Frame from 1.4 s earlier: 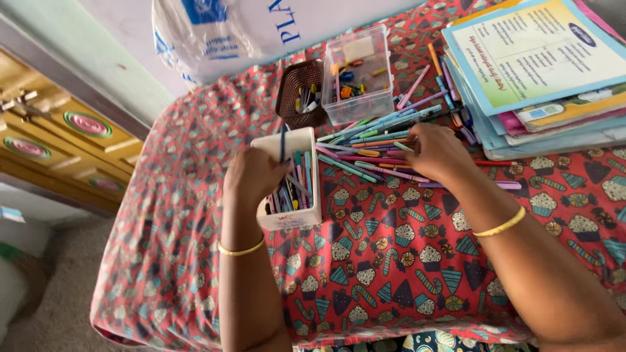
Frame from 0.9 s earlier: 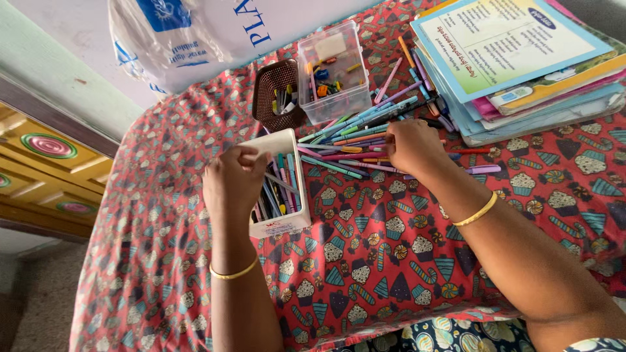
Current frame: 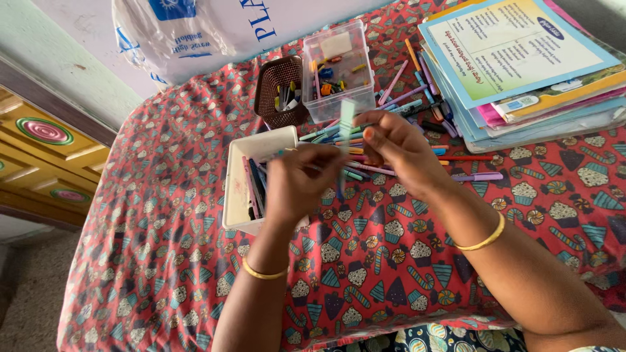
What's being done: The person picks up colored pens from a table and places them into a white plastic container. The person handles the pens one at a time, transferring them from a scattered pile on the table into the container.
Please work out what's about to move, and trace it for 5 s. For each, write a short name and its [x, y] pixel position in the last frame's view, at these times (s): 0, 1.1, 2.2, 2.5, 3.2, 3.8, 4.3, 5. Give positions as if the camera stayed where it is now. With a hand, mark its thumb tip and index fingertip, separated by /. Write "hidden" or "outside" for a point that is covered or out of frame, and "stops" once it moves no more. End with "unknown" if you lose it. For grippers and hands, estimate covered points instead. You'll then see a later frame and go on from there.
bright pink pen: [358, 157] [318, 139] hidden hidden hidden hidden hidden hidden
light pink pen with mint cap: [375, 169] hidden [347, 146] [295, 147] hidden hidden hidden hidden
grey pen with purple cap: [345, 164] [345, 164] [345, 164] [345, 164] [334, 167] [347, 118] [268, 136] hidden
teal pen: [333, 168] [333, 168] [333, 168] [333, 168] [333, 168] [333, 168] [333, 168] [334, 125]
left hand: [345, 158]/[340, 154] [330, 149]/[325, 145] [338, 155]/[334, 140] [292, 144]/[295, 139] [265, 144]/[258, 136] [287, 142]/[284, 137] [279, 139]/[279, 145] [285, 140]/[280, 140]
right hand: [371, 132]/[362, 128] [341, 172]/[336, 159] [355, 159]/[348, 158] [352, 162]/[357, 156] [352, 181]/[363, 172] [359, 148]/[362, 147] [331, 177]/[337, 165] [355, 150]/[359, 148]

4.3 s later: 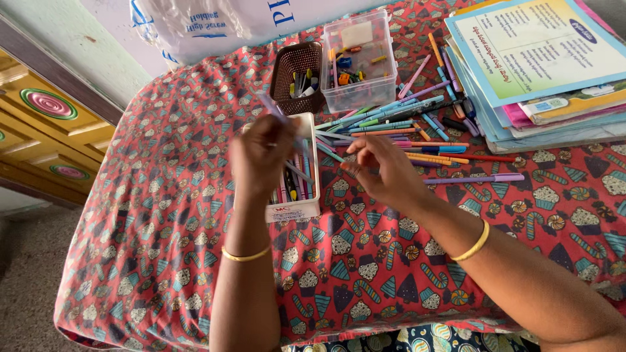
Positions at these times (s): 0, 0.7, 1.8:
teal pen: [334, 155] [344, 117] [290, 160]
left hand: [297, 125]/[296, 131] [302, 127]/[296, 127] [287, 133]/[277, 137]
right hand: [346, 168]/[352, 157] [372, 142]/[375, 141] [458, 177]/[461, 170]

